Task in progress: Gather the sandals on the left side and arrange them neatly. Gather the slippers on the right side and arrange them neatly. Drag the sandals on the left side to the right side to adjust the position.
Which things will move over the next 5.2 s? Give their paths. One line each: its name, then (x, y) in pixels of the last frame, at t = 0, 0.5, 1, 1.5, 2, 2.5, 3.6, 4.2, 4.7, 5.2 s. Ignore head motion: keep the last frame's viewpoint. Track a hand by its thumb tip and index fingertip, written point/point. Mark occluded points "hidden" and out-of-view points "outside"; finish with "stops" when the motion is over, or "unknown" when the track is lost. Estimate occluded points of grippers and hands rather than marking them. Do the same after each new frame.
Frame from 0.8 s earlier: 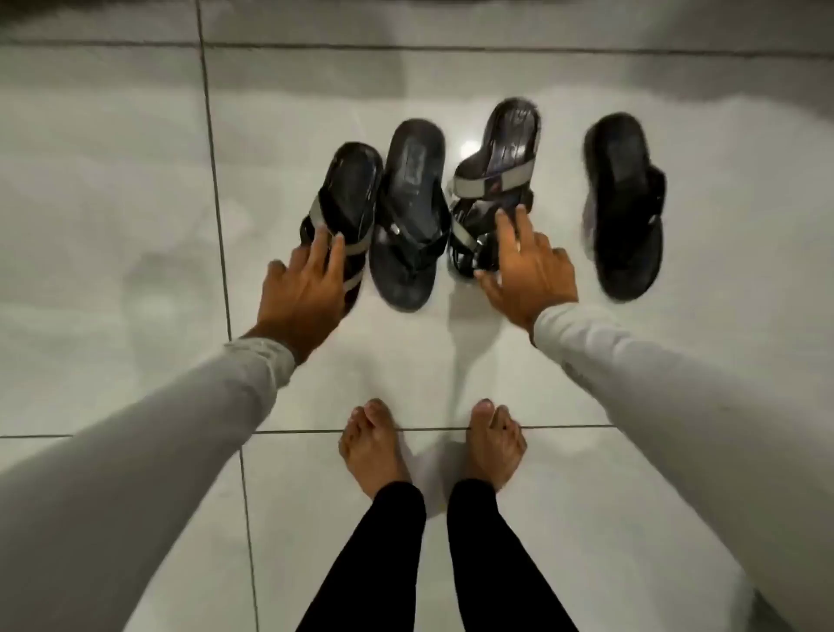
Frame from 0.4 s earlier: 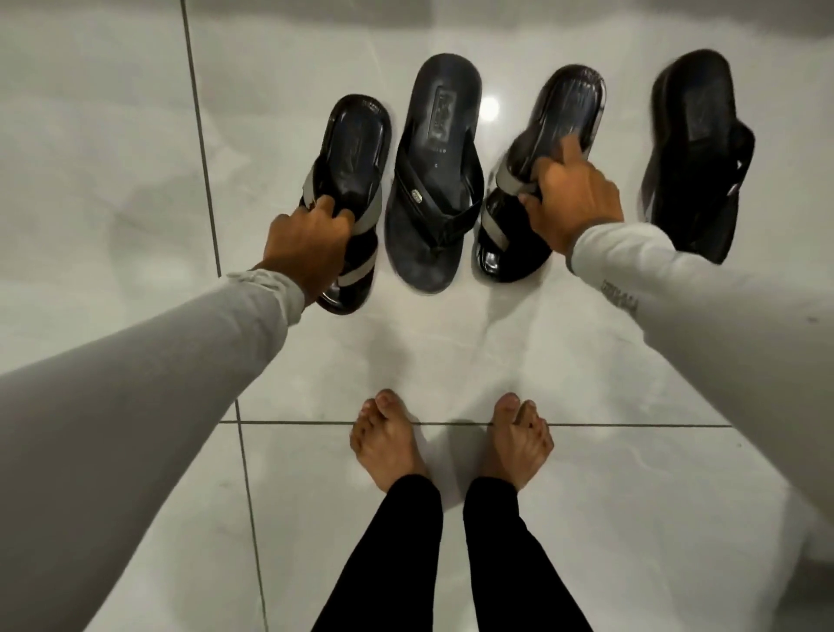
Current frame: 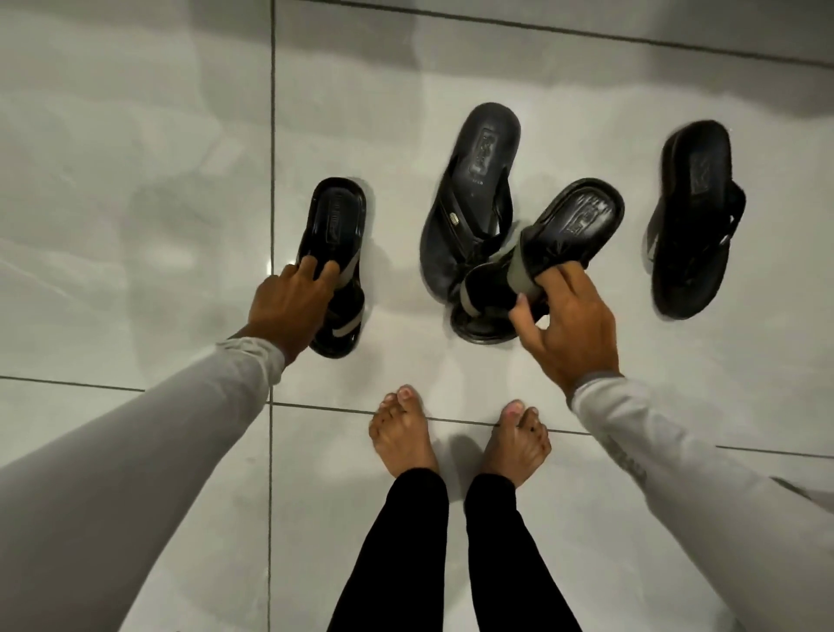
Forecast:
black sandal with grey straps: (334, 267) (279, 242) (284, 230) stops
black sandal with grey straps and red logo: (534, 261) (354, 232) stops
black flip-flop with silver stud: (470, 202) (470, 202) (470, 202) (488, 207) (603, 257) (615, 261) (830, 180) outside outside outside
black flip-flop: (695, 219) (695, 219) (695, 219) (702, 224) (680, 269) (706, 263) outside outside outside outside
left hand: (320, 295)/(323, 267) (253, 256)/(261, 233) (342, 253)/(344, 226) (507, 261)/(493, 213) (619, 300)/(603, 257) (624, 312)/(614, 244) outside/(828, 136) (818, 204)/(804, 133) (811, 196)/(800, 125) (692, 226)/(672, 146)
right hand: (526, 296)/(542, 295) (349, 245)/(356, 226) (508, 292)/(512, 244) (693, 278)/(691, 251) (661, 312)/(654, 291) (635, 329)/(627, 279) outside outside (832, 219)/outside (749, 219)/(772, 155)

